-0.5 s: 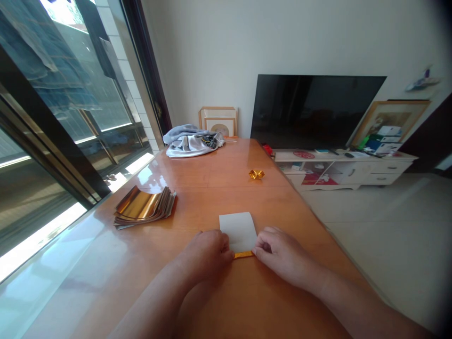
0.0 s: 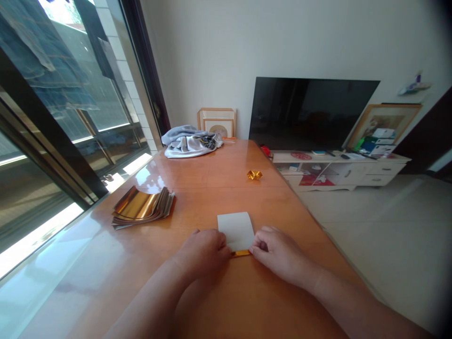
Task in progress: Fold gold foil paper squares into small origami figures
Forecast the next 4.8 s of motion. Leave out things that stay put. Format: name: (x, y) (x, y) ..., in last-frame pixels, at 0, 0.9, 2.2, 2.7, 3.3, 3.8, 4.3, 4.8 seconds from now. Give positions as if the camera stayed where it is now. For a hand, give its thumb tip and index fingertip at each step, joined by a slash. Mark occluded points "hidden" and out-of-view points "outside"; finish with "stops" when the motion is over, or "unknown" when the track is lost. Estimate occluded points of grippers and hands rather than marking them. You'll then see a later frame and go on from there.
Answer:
left hand: (226, 248)/(220, 258) (232, 254)/(221, 259) (227, 253)/(221, 258) (227, 245)/(219, 258) (226, 256)/(227, 250) (230, 255)/(247, 259) stops
right hand: (255, 248)/(260, 253) (255, 248)/(260, 254) (254, 249)/(259, 254) (254, 249)/(260, 254) (254, 249)/(259, 253) (255, 248)/(263, 249) (265, 241)/(265, 248) (254, 271)/(258, 265)

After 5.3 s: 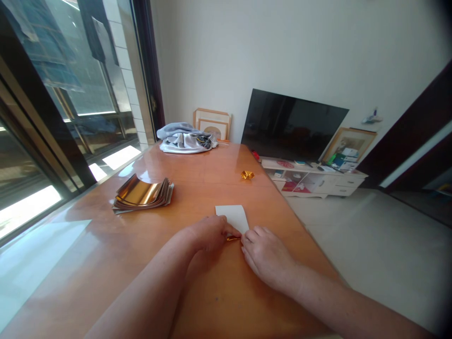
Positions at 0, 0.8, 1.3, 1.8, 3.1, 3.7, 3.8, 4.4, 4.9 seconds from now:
left hand: (224, 242)/(241, 241) (222, 242)/(238, 246) (214, 240)/(236, 242) (213, 240)/(230, 237) (217, 239)/(226, 233) (217, 239)/(227, 233) (216, 238)/(227, 233) (216, 238)/(224, 232) (226, 205)/(216, 199)
right hand: (244, 246)/(244, 246) (236, 250)/(234, 251) (234, 252)/(230, 250) (232, 255)/(225, 250) (249, 253)/(245, 247) (261, 238)/(261, 245) (262, 232)/(262, 241) (243, 215)/(246, 215) (250, 206)/(253, 210)

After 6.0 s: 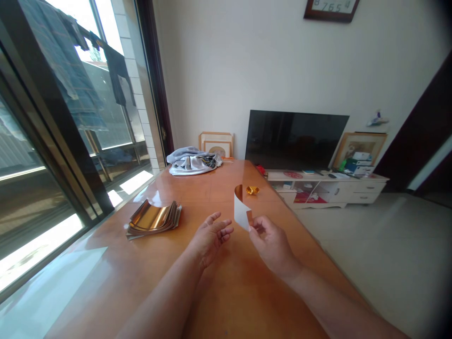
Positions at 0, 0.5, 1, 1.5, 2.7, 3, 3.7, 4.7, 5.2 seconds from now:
gold foil paper square with white back: (241, 211) (241, 243) (243, 238) (243, 238) (243, 236) stops
left hand: (230, 223)/(221, 215) (228, 241)/(231, 236) (232, 259)/(237, 262) (233, 257)/(236, 260) (233, 252)/(231, 256) (234, 248)/(231, 256) (233, 251)/(230, 255) (248, 259)/(250, 267) (248, 259)/(254, 262)
right hand: (251, 228)/(251, 230) (261, 253)/(260, 257) (262, 256)/(259, 259) (261, 252)/(261, 256) (260, 247)/(263, 250) (262, 248)/(262, 251) (264, 249)/(263, 252) (263, 247)/(263, 249) (267, 262)/(253, 246)

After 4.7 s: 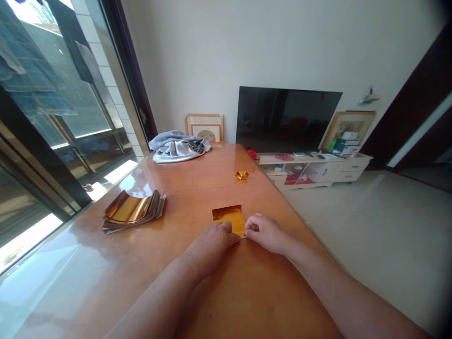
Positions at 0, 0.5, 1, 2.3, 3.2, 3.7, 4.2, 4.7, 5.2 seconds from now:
left hand: (233, 245)/(235, 253) (233, 245)/(239, 247) (235, 246)/(236, 248) (216, 240)/(229, 230) (212, 239)/(220, 237) (210, 239)/(218, 237) (212, 243)/(220, 242) (221, 239)/(220, 244) (224, 240)/(220, 241)
right hand: (249, 231)/(250, 234) (252, 246)/(239, 232) (246, 258)/(242, 233) (228, 263)/(236, 247) (223, 271)/(231, 248) (216, 279)/(220, 247) (218, 283)/(221, 252) (238, 237)/(240, 240) (237, 243)/(242, 240)

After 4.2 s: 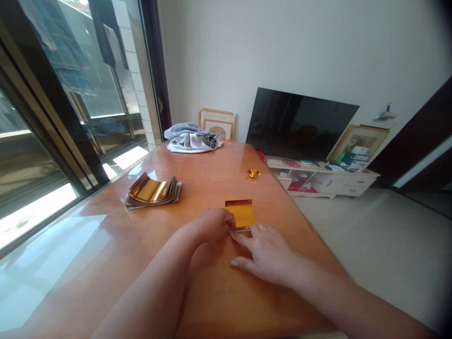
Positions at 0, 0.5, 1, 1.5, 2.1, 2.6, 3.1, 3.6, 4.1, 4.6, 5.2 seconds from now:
gold foil paper square with white back: (241, 216) (239, 214) (239, 214) (240, 215) (242, 215) (241, 216) (248, 191) (240, 195) (241, 208) (247, 210) (246, 218)
left hand: (226, 229)/(233, 230) (235, 227)/(233, 231) (236, 228)/(232, 229) (236, 229)/(229, 229) (229, 231)/(229, 230) (228, 231)/(229, 227) (237, 197)/(234, 205) (232, 199)/(229, 202) (232, 201)/(234, 200) (241, 217)/(241, 221) (240, 232)/(245, 233)
right hand: (233, 262)/(234, 238) (249, 227)/(251, 230) (248, 233)/(253, 230) (259, 233)/(262, 229) (261, 222)/(261, 220) (253, 205)/(255, 206) (265, 193)/(266, 197) (266, 199)/(269, 191) (249, 201)/(248, 202) (264, 218)/(259, 222) (261, 231)/(260, 233)

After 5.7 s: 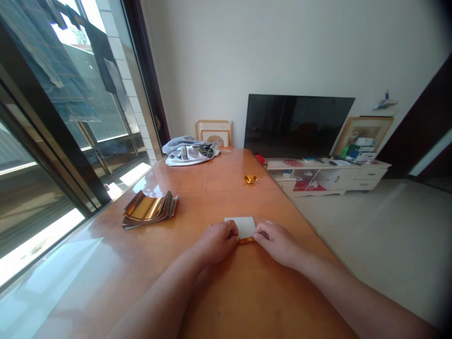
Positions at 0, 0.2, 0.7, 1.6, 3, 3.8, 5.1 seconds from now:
left hand: (235, 241)/(236, 241) (234, 239)/(234, 240) (229, 238)/(230, 240) (228, 240)/(230, 242) (231, 237)/(232, 240) (242, 246)/(244, 250) (241, 250)/(246, 248)
right hand: (257, 236)/(258, 240) (256, 235)/(258, 240) (257, 234)/(261, 240) (257, 237)/(261, 242) (258, 238)/(262, 241) (259, 238)/(261, 242) (257, 260)/(258, 236)

